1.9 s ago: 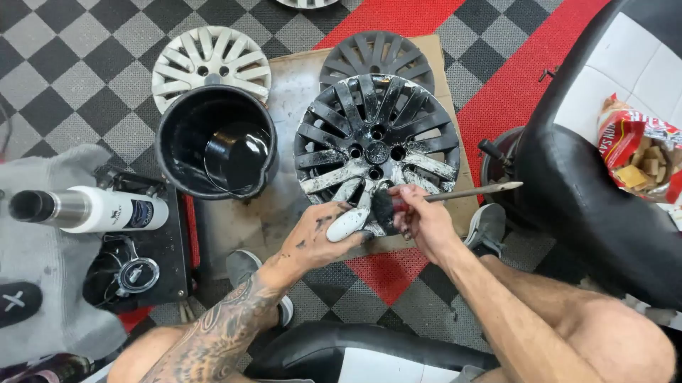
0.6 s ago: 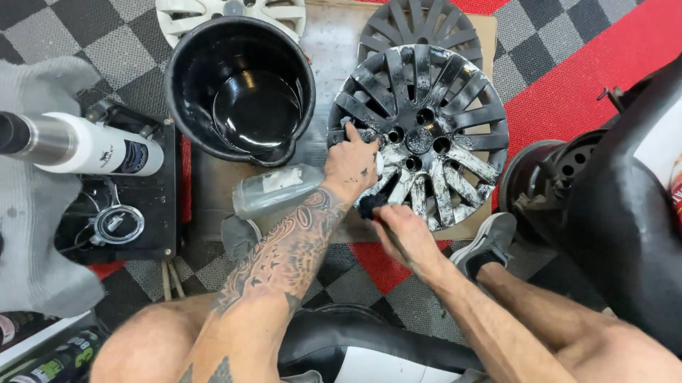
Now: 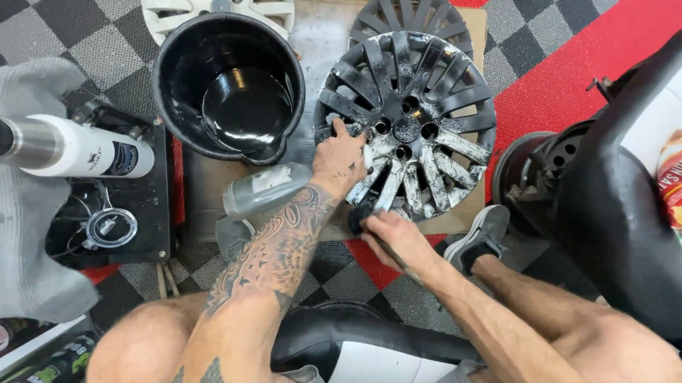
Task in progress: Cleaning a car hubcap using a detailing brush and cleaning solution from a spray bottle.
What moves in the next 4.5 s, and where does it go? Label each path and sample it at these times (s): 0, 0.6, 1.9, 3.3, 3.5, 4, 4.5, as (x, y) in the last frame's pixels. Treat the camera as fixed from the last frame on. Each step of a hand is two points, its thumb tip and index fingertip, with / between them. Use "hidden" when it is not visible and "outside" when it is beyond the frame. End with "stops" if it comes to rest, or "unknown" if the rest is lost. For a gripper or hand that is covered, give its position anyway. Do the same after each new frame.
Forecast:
black and white hubcap with peeling paint: (406, 128) (428, 126) (404, 130) (402, 133) (401, 131) (397, 130) (396, 134)
detailing brush: (386, 247) (509, 232) (432, 204) (402, 211) (396, 233) (402, 181) (401, 177)
clear spray bottle with white nozzle: (275, 187) (354, 231) (273, 197) (276, 194) (274, 192) (271, 191) (272, 200)
left hand: (359, 158)/(370, 136) (385, 234)/(368, 216) (354, 175)/(364, 155) (363, 173)/(365, 156) (358, 172)/(366, 157) (353, 171)/(359, 165) (353, 173)/(356, 168)
right hand: (366, 239)/(366, 233) (471, 216)/(472, 202) (413, 214)/(415, 215) (378, 214)/(377, 210) (368, 226)/(366, 219) (377, 183)/(376, 174) (374, 176)/(375, 173)

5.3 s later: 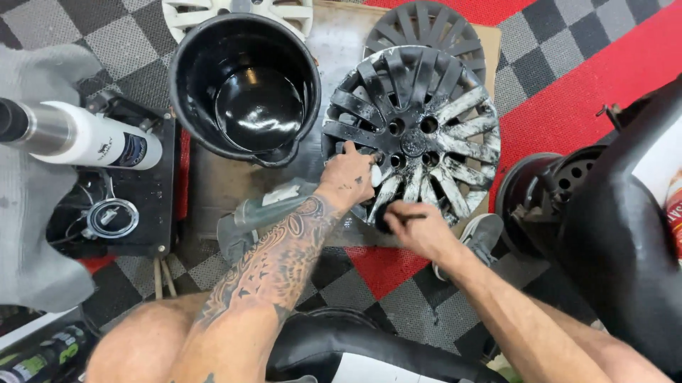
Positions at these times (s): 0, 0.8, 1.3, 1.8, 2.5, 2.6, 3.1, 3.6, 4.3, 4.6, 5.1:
black and white hubcap with peeling paint: (411, 139) (414, 143) (421, 147) (441, 152) (441, 152) (441, 152) (441, 152) (441, 152) (414, 146) stops
detailing brush: (400, 217) (409, 205) (499, 249) (558, 265) (538, 258) (540, 259) (547, 263) (495, 239) (410, 218) (413, 220) (422, 232)
clear spray bottle with white nozzle: (282, 202) (284, 203) (347, 230) (344, 273) (317, 227) (311, 221) (318, 209) (280, 206) (301, 195) stops
left hand: (364, 179)/(365, 174) (366, 178)/(367, 176) (394, 213)/(390, 186) (384, 275)/(370, 258) (347, 231)/(329, 216) (344, 221)/(327, 207) (354, 206)/(333, 197) (367, 197)/(361, 157) (381, 160)/(386, 131) stops
right hand: (387, 223)/(386, 218) (393, 205)/(389, 210) (460, 236)/(456, 222) (506, 234)/(503, 221) (488, 234)/(484, 219) (489, 235)/(486, 221) (498, 234)/(495, 220) (457, 231)/(454, 218) (390, 219)/(390, 216) (386, 218)/(385, 218) (395, 233)/(391, 230)

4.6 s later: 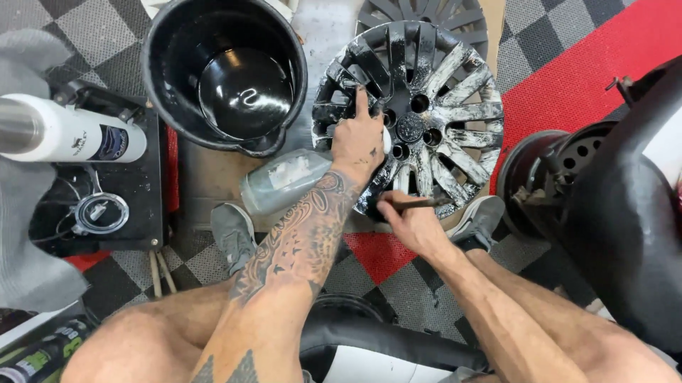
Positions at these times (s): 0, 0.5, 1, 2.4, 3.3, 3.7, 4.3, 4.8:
detailing brush: (405, 205) (414, 217) (441, 172) (444, 202) (423, 182) (419, 219) (441, 203) (429, 204)
left hand: (373, 142)/(378, 112) (370, 145)/(379, 110) (376, 145)/(382, 109) (375, 147)/(385, 117) (370, 147)/(372, 130) (378, 144)/(380, 129) (380, 145)/(383, 131) (384, 146)/(387, 131)
right hand: (376, 204)/(376, 204) (386, 219)/(382, 216) (413, 163)/(412, 156) (417, 202)/(414, 200) (397, 187)/(394, 184) (400, 222)/(398, 224) (417, 203)/(415, 198) (414, 216)/(414, 215)

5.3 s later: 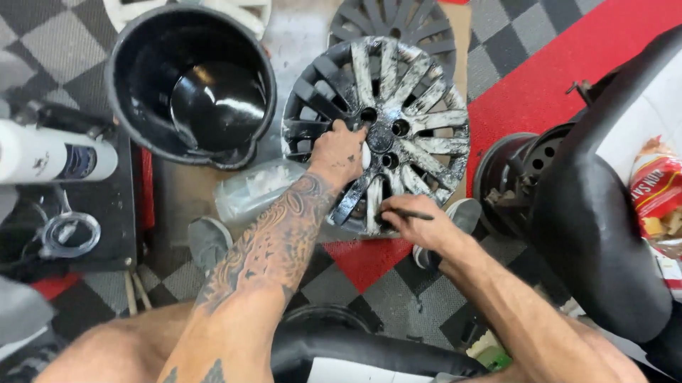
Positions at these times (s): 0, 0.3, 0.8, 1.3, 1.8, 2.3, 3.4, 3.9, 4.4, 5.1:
detailing brush: (403, 214) (414, 225) (403, 175) (399, 205) (385, 241) (378, 217) (371, 230) (381, 228) (360, 242) (401, 184)
right hand: (381, 217)/(380, 215) (388, 223)/(384, 221) (384, 173)/(382, 171) (384, 210)/(393, 211) (364, 237)/(359, 233) (355, 220)/(351, 217) (361, 229)/(361, 224) (362, 227)/(361, 226) (332, 233)/(327, 229) (372, 183)/(371, 176)

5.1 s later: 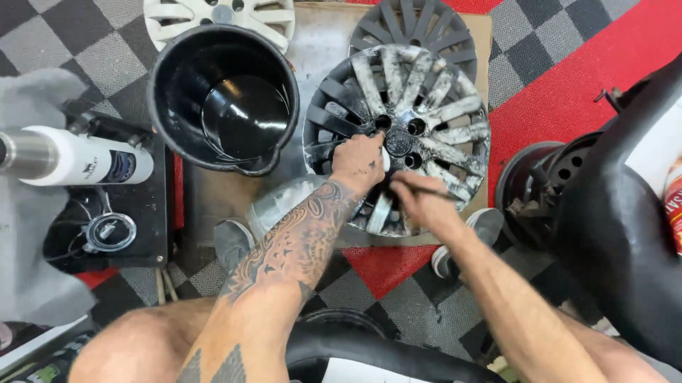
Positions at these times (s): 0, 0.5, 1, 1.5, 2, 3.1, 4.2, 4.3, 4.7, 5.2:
black and white hubcap with peeling paint: (397, 141) (386, 145) (381, 138) (385, 143) (387, 147) (389, 144) (392, 154) (393, 154) (398, 150) (445, 177)
detailing brush: (418, 189) (390, 199) (392, 191) (395, 214) (383, 233) (392, 205) (388, 235) (385, 247) (446, 262) (563, 275)
clear spray bottle with white nozzle: (292, 200) (277, 206) (287, 199) (290, 200) (291, 202) (294, 200) (294, 200) (295, 202) (312, 205) (308, 296)
left hand: (377, 158)/(380, 140) (361, 165)/(362, 144) (372, 151)/(372, 132) (373, 156)/(377, 139) (374, 157)/(378, 139) (378, 157)/(382, 140) (375, 155)/(379, 139) (377, 156)/(380, 138) (374, 159)/(371, 127) (370, 294)/(358, 280)
right hand: (389, 188)/(389, 181) (372, 199)/(368, 196) (370, 201)/(373, 202) (366, 217)/(365, 215) (363, 239)/(361, 237) (372, 213)/(372, 214) (369, 235)/(366, 234) (365, 245)/(364, 245) (418, 263)/(414, 255) (497, 248)/(492, 235)

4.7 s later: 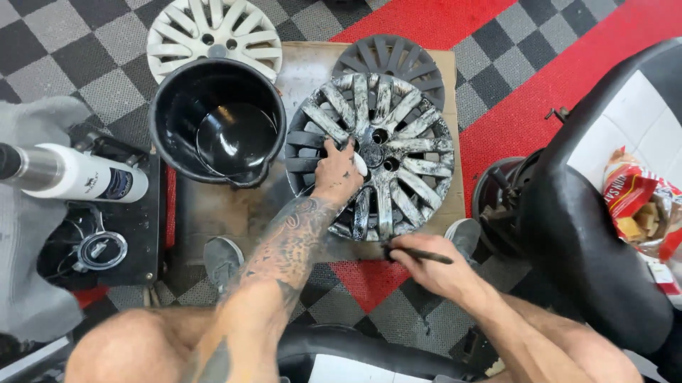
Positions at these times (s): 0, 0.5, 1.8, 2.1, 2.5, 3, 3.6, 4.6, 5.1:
black and white hubcap with peeling paint: (371, 155) (405, 168) (360, 151) (360, 149) (362, 149) (365, 152) (365, 151) (371, 159) (369, 156)
detailing brush: (417, 253) (506, 247) (380, 233) (364, 236) (375, 199) (381, 181) (391, 222) (354, 228) (399, 187)
clear spray bottle with white nozzle: (298, 213) (293, 291) (261, 202) (262, 201) (266, 201) (269, 205) (271, 203) (277, 211) (272, 209)
left hand: (354, 170)/(350, 143) (351, 289)/(340, 276) (335, 176)/(338, 160) (342, 165)/(344, 157) (344, 161)/(347, 160) (344, 166)/(346, 161) (349, 166)/(348, 165) (352, 178)/(351, 162) (348, 179)/(348, 162)
right hand: (392, 255)/(389, 249) (452, 227)/(448, 217) (361, 236)/(356, 234) (349, 239)/(349, 239) (361, 202)/(359, 204) (360, 186)/(360, 183) (367, 227)/(366, 228) (329, 234)/(326, 233) (373, 186)/(372, 180)

